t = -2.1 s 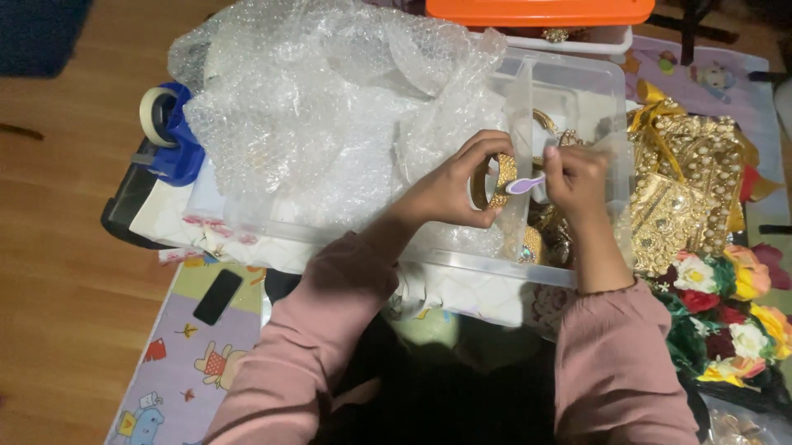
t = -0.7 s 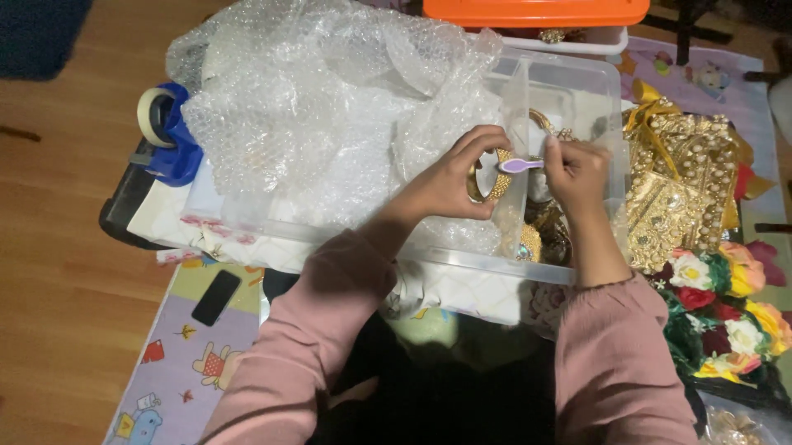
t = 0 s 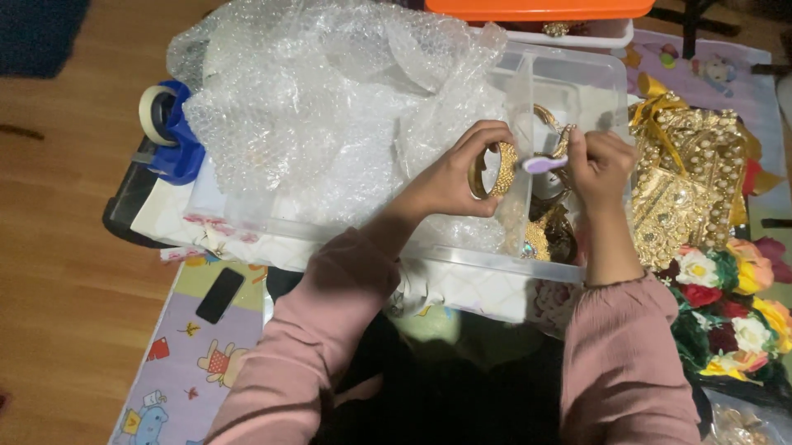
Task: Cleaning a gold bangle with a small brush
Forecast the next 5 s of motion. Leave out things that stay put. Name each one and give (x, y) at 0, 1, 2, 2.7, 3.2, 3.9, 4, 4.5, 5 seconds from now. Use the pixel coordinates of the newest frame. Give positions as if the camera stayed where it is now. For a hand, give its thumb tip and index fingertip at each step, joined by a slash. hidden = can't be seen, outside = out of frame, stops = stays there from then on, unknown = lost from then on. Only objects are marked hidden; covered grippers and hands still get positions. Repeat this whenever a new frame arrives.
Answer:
small purple brush: (548, 163) (529, 160) (553, 155) (531, 174) (529, 179) (547, 152) (540, 180) (548, 169) (550, 170)
left hand: (504, 199)/(515, 141) (504, 197)/(516, 142) (505, 194)/(517, 133) (510, 198)/(523, 138) (518, 194)/(509, 122) (503, 202)/(519, 132) (504, 203)/(522, 135) (504, 203)/(525, 138) (502, 204)/(525, 142)
right hand: (575, 130)/(582, 166) (550, 137)/(557, 172) (584, 133)/(580, 164) (568, 145)/(562, 172) (568, 146)/(559, 175) (575, 126)/(569, 160) (567, 139)/(562, 173) (576, 137)/(568, 172) (578, 129)/(576, 165)

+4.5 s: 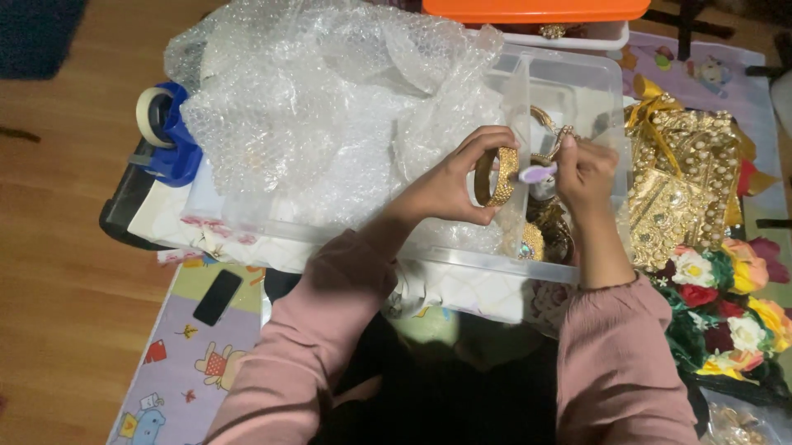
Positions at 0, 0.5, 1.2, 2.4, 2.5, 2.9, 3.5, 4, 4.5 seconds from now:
small purple brush: (542, 172) (545, 173) (546, 162) (527, 179) (536, 154) (515, 180) (528, 163) (526, 176) (540, 185)

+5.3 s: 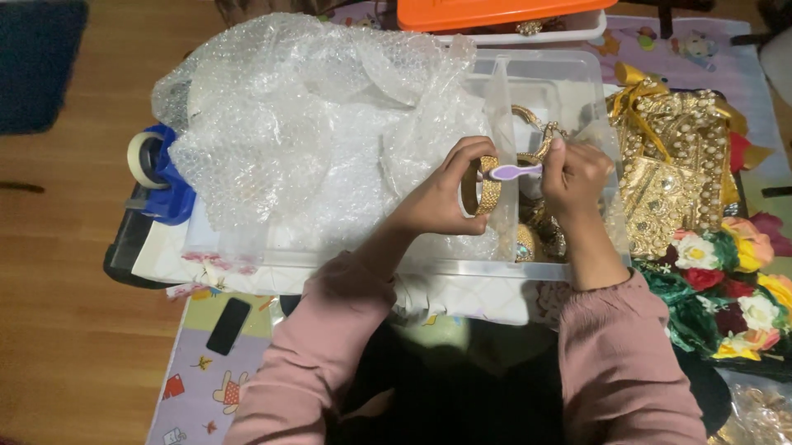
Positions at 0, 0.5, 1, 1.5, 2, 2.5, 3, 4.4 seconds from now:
wide gold bangle: (483, 185) (468, 170) (473, 181) (474, 179) (469, 173) (473, 162) (478, 174) (477, 175)
small purple brush: (520, 171) (512, 157) (507, 173) (511, 167) (508, 174) (535, 151) (519, 177) (515, 179)
left hand: (485, 215)/(498, 151) (474, 199)/(484, 134) (479, 211)/(493, 146) (477, 209)/(491, 143) (480, 201)/(481, 138) (491, 196)/(475, 123) (489, 211)/(489, 136) (486, 212)/(489, 137)
right hand: (558, 140)/(553, 175) (548, 140)/(543, 172) (538, 153)/(537, 175) (542, 145)/(545, 176) (537, 156)/(532, 175) (563, 145)/(542, 162) (542, 140)/(542, 178) (552, 144)/(544, 175)

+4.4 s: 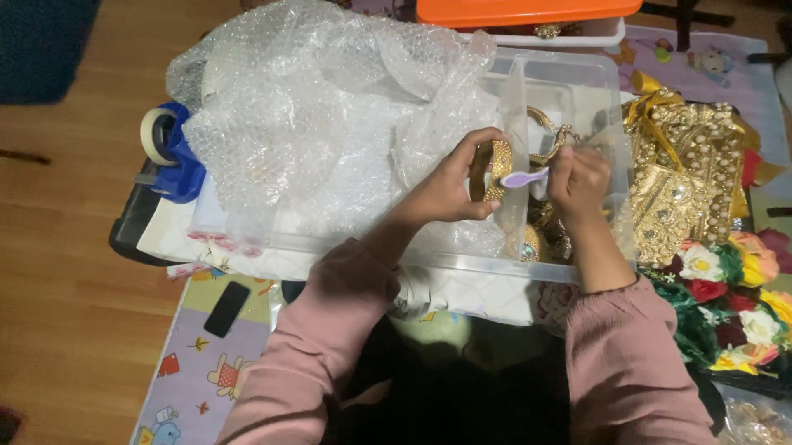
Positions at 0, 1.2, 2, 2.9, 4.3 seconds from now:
small purple brush: (526, 178) (533, 169) (519, 181) (536, 153) (528, 163)

